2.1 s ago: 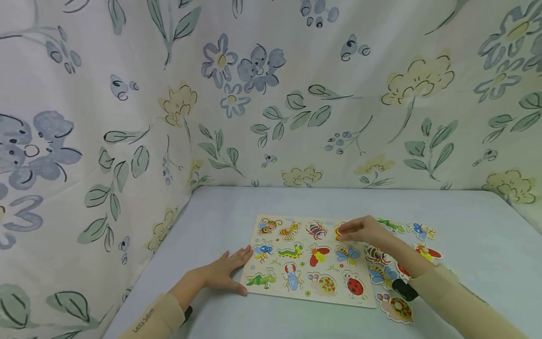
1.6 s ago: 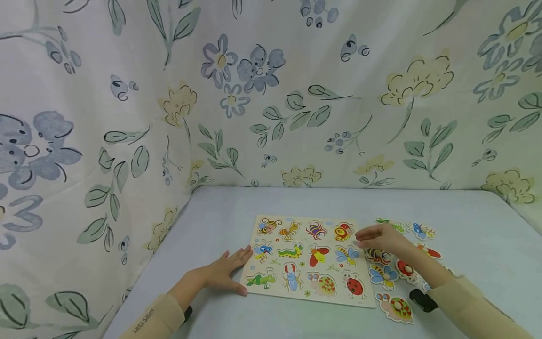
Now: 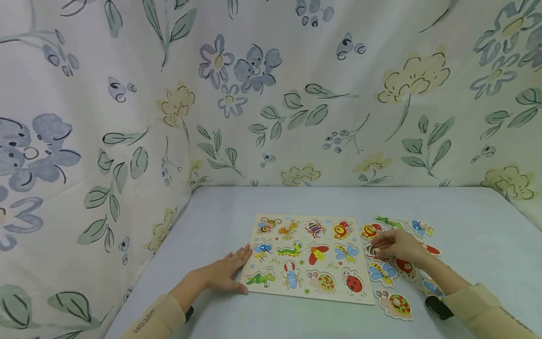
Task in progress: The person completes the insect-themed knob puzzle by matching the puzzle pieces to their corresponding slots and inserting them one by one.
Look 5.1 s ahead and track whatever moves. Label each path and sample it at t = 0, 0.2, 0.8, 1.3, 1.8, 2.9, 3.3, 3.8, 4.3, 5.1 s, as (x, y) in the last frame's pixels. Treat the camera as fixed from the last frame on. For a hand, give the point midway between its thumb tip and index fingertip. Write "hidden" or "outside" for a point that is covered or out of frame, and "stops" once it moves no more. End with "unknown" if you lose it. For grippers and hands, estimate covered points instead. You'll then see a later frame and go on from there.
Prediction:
striped spider puzzle piece: (377, 251) (377, 251) (375, 248) (370, 241) (356, 237) (331, 238) (325, 236) (320, 233) (317, 232) (316, 230)
right hand: (375, 252) (374, 253) (375, 250) (369, 241) (355, 238) (330, 236) (325, 234) (321, 234) (316, 230) (314, 229)

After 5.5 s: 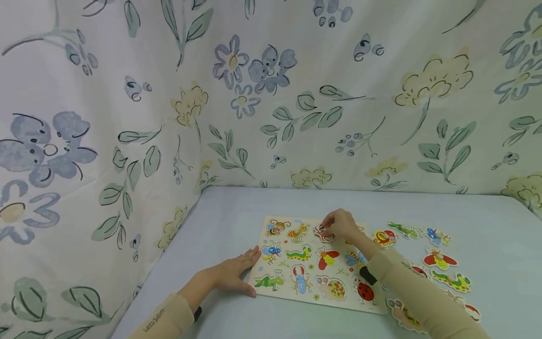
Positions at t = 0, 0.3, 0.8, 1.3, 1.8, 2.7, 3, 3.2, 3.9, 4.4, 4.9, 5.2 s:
right hand: (322, 232) (322, 232) (323, 232) (322, 233) (324, 233) (354, 227) (362, 226) (367, 227) (384, 233) (384, 238) stops

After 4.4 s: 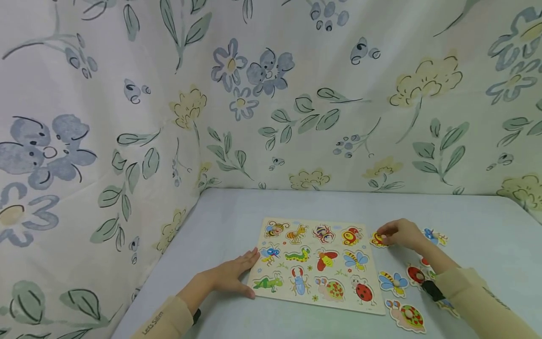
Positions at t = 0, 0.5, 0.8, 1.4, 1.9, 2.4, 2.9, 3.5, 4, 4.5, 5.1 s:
red and yellow bug puzzle piece: (380, 240) (379, 239) (379, 240) (380, 238) (374, 237) (366, 236) (358, 235) (354, 235) (350, 236) stops
right hand: (382, 239) (382, 239) (382, 240) (383, 237) (376, 236) (367, 235) (360, 236) (356, 234) (350, 234) stops

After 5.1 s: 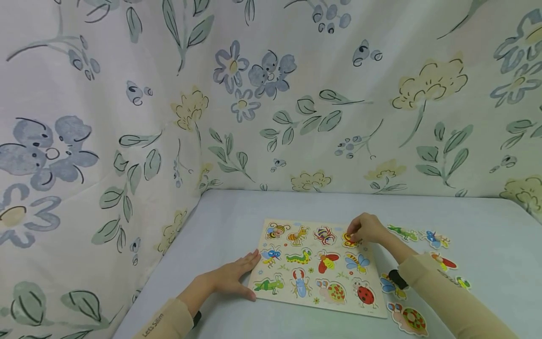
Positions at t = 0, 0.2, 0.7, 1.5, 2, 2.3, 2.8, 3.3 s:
right hand: (351, 239) (350, 239) (351, 239) (352, 238) (354, 235) (362, 235) (382, 232) (401, 229)

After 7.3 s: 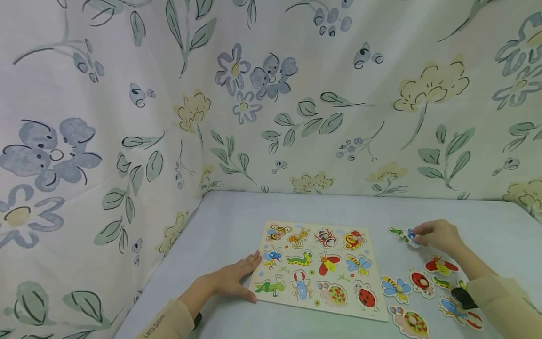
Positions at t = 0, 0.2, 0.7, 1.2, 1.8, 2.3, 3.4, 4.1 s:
blue fly puzzle piece: (412, 237) (408, 238) (396, 240) (386, 243) (378, 247) (368, 254) (353, 259) (335, 264)
right hand: (417, 238) (412, 239) (399, 242) (389, 246) (379, 250) (370, 257) (353, 263) (335, 267)

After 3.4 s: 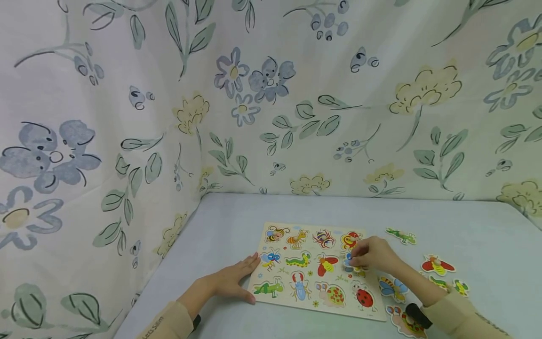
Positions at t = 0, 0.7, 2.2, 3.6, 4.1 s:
blue fly puzzle piece: (351, 260) (333, 264) (298, 265) (274, 262) (270, 261)
right hand: (351, 264) (334, 268) (301, 267) (277, 265) (270, 262)

